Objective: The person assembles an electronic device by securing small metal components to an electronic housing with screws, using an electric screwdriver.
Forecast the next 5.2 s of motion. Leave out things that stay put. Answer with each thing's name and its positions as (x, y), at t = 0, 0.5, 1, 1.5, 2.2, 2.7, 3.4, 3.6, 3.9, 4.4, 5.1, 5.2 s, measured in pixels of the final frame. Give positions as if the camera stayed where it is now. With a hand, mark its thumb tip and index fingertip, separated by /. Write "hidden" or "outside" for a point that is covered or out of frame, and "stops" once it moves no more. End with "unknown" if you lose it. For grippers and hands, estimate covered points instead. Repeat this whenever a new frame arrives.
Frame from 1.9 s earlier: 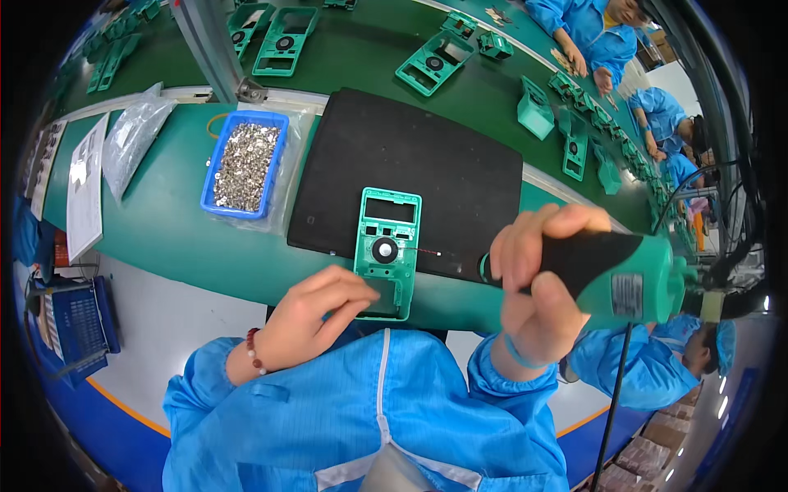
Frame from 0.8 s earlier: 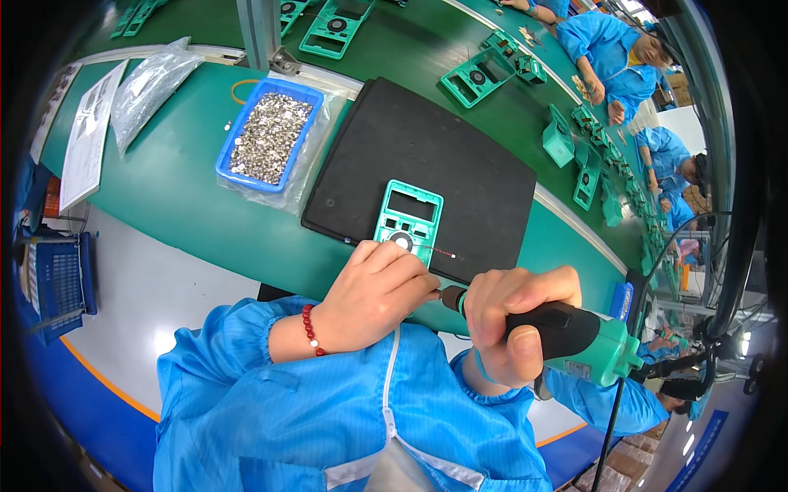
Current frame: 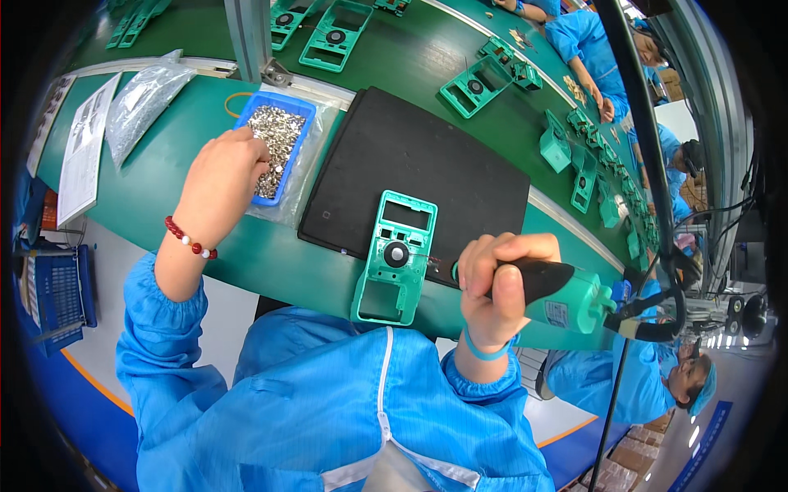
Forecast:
green and black electric screwdriver: (544, 288) (512, 257) (502, 248) (498, 243) (526, 274) (511, 324) (506, 320) (503, 294) (490, 284) (491, 265) (502, 275) (543, 292)
left hand: (261, 168)/(260, 161) (264, 158)/(256, 157) (357, 270)/(350, 256) (393, 295)/(386, 283) (399, 291)/(395, 281) (395, 291)/(395, 277) (406, 298)/(402, 267) (405, 320)/(398, 261) (404, 324)/(393, 264) (406, 324)/(395, 262) (402, 314)/(405, 267) (377, 258)/(383, 233)
right hand: (500, 277)/(510, 249) (475, 238)/(476, 223) (462, 228)/(467, 216) (441, 230)/(454, 220) (481, 257)/(491, 235) (477, 325)/(480, 287) (454, 306)/(467, 279) (457, 281)/(476, 258) (447, 270)/(462, 253) (434, 259)/(446, 245) (447, 266)/(464, 246) (514, 299)/(522, 249)

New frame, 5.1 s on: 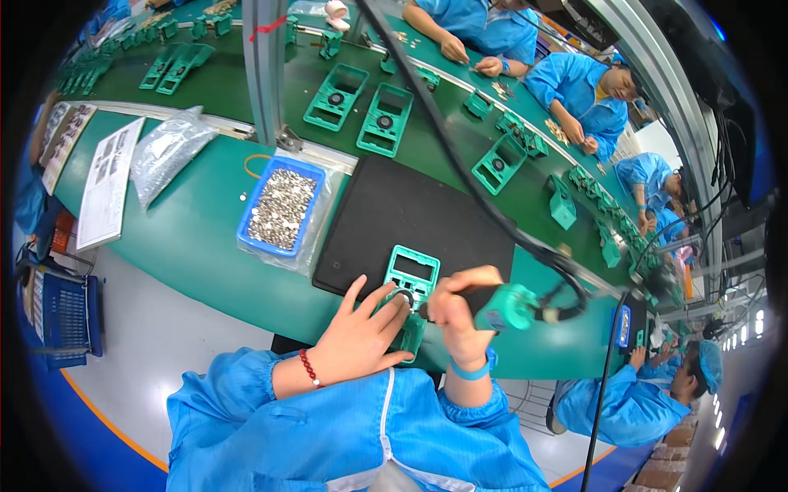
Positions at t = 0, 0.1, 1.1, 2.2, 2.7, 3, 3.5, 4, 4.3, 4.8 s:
green and black electric screwdriver: (490, 305) (524, 313) (535, 303) (500, 334) (484, 331) (470, 292) (459, 290) (457, 276) (448, 268) (447, 269)
left hand: (407, 350)/(408, 308) (383, 300)/(388, 278) (321, 239)/(317, 233) (396, 327)/(397, 308) (395, 330)/(401, 300) (407, 361)/(406, 325) (408, 366)/(399, 328) (409, 361)/(403, 323) (409, 365)/(405, 323) (407, 368)/(398, 331)
right hand: (442, 300)/(456, 284) (497, 319)/(504, 280) (514, 316)/(519, 266) (462, 329)/(468, 312) (443, 331)/(454, 309) (422, 280)/(437, 267) (406, 275)/(416, 270) (397, 267)/(416, 261) (395, 261)/(410, 257) (395, 262)/(409, 253)

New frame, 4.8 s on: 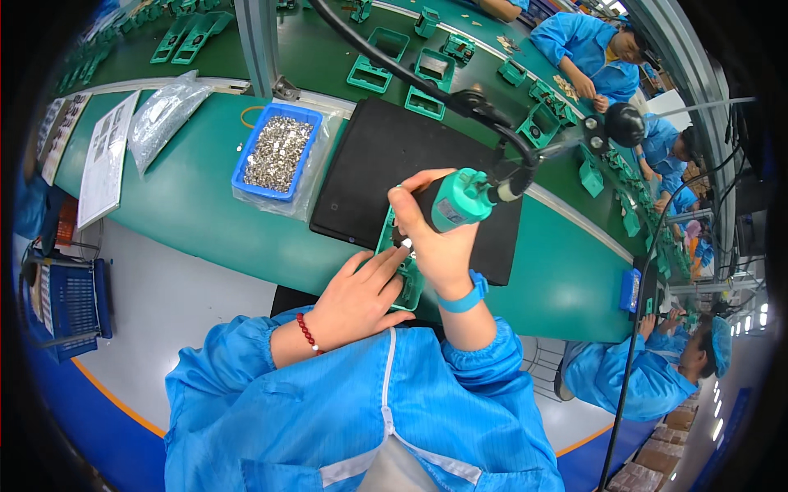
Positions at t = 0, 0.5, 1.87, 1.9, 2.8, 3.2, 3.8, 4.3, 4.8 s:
green and black electric screwdriver: (447, 203) (572, 199) (528, 215) (528, 216) (548, 216) (544, 215) (542, 214) (552, 251) (543, 264)
green plastic housing: (404, 250) (408, 245) (540, 101) (537, 124) stops
green plastic housing: (430, 84) (430, 84) hidden hidden (423, 252) stops
left hand: (409, 318)/(399, 277) (368, 317)/(369, 304) (482, 96)/(477, 95) (487, 111)/(485, 109) (376, 287)/(406, 251) (274, 159)/(272, 147) (294, 171)/(288, 165) (423, 271)/(428, 259) (430, 276)/(430, 266)
right hand: (390, 195)/(405, 187) (539, 181)/(560, 162) (499, 200)/(522, 191) (505, 202)/(528, 194) (521, 199)/(537, 189) (517, 199)/(529, 188) (519, 206)/(533, 179) (535, 252)/(511, 228) (517, 259)/(503, 236)

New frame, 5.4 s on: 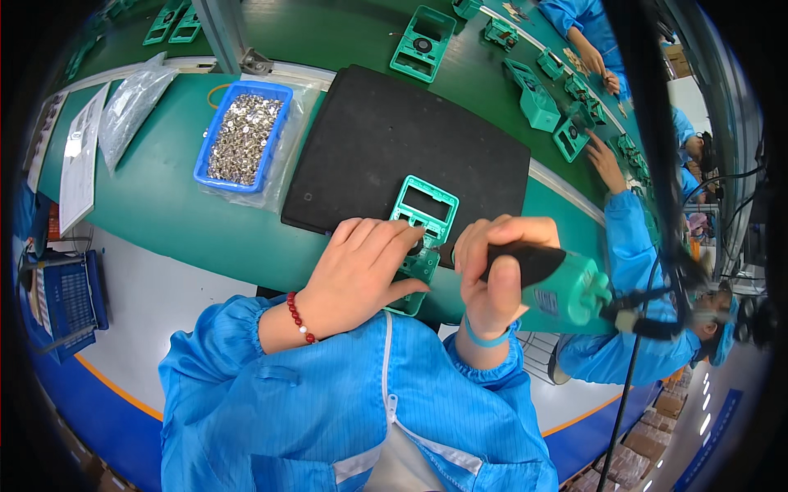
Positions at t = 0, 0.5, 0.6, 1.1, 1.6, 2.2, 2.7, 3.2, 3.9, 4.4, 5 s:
green and black electric screwdriver: (542, 278) (513, 240) (510, 241) (507, 222) (501, 222) (575, 282) (564, 293) (545, 304) (548, 335) (546, 349) (545, 349)
left hand: (415, 287)/(420, 232) (410, 295)/(413, 253) (410, 295)/(413, 253) (411, 292)/(414, 253) (414, 289)/(421, 248) (339, 205)/(349, 181) (247, 144)/(242, 143) (385, 269)/(394, 259) (407, 289)/(402, 278) (404, 303)/(406, 287) (413, 305)/(415, 288)
right hand: (499, 262)/(498, 228) (477, 219)/(477, 206) (469, 220)/(475, 208) (446, 210)/(460, 201) (455, 199)/(464, 197) (553, 289)/(544, 235) (533, 288)/(537, 249) (524, 313)/(509, 254) (529, 362)/(507, 283) (527, 384)/(506, 301) (523, 386)/(503, 304)

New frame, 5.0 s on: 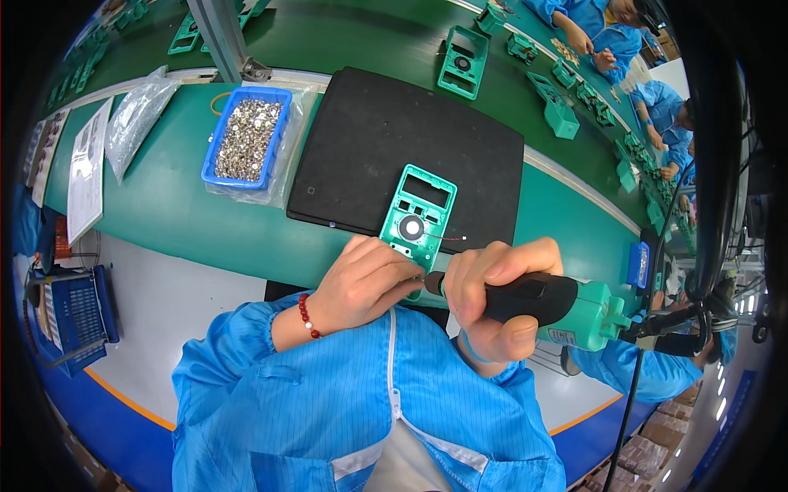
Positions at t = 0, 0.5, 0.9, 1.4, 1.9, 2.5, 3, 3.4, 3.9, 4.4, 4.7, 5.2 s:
green and black electric screwdriver: (544, 305) (536, 306) (528, 300) (508, 244) (495, 237) (474, 228) (519, 246) (504, 234) (529, 245) (536, 270) (531, 293) (510, 297)
left hand: (417, 289)/(418, 271) (412, 287)/(414, 275) (412, 285)/(409, 274) (416, 298)/(410, 236) (418, 302)/(408, 243) (412, 293)/(412, 240) (250, 150)/(253, 136) (254, 154)/(249, 154) (264, 162)/(252, 160) (396, 261)/(387, 251) (399, 272)/(391, 260) (406, 280)/(397, 267)
right hand: (525, 341)/(500, 266) (518, 335)/(493, 263) (500, 327)/(483, 255) (444, 230)/(458, 210) (422, 229)/(443, 212) (418, 208)/(442, 201) (464, 235)/(490, 213) (451, 225)/(475, 211) (469, 225)/(491, 212) (508, 279)/(494, 223) (499, 315)/(487, 246) (464, 320)/(467, 251)

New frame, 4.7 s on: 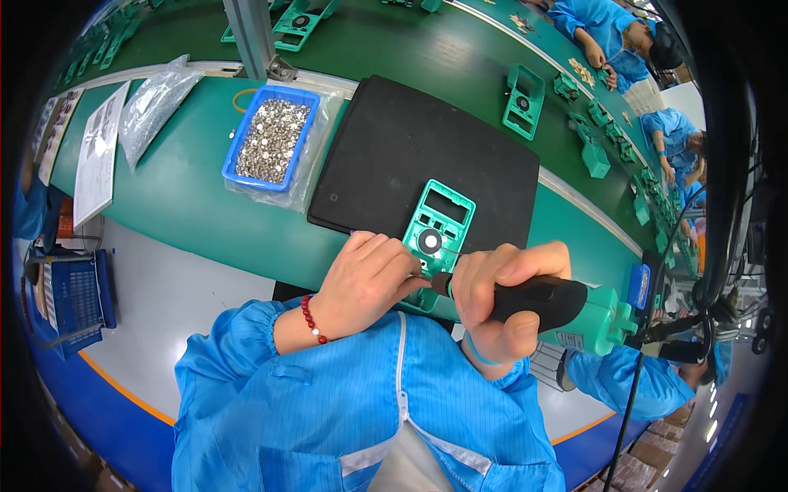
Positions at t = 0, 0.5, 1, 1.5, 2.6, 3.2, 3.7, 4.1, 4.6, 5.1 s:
green and black electric screwdriver: (552, 309) (534, 311) (531, 273) (502, 225) (484, 214) (541, 234) (588, 197) (576, 207) (570, 223) (535, 221)
green plastic housing: (430, 245) (430, 245) (430, 245) (430, 245) (430, 245) (430, 246) (447, 243) (462, 232) (436, 137) (484, 76)
left hand: (416, 281)/(410, 269) (423, 289)/(415, 276) (422, 294)/(414, 255) (406, 312)/(403, 296) (411, 316)/(412, 301) (411, 314)/(410, 304) (420, 300)/(423, 288) (431, 277)/(434, 272) (387, 128)/(415, 142) (485, 109)/(484, 96)
right hand: (526, 327)/(513, 264) (495, 331)/(495, 267) (488, 271)/(494, 234) (442, 210)/(461, 196) (433, 188)/(449, 186) (453, 232)/(474, 189) (550, 173)/(561, 165) (533, 183)/(550, 177) (534, 195)/(556, 189) (503, 201)/(525, 192)

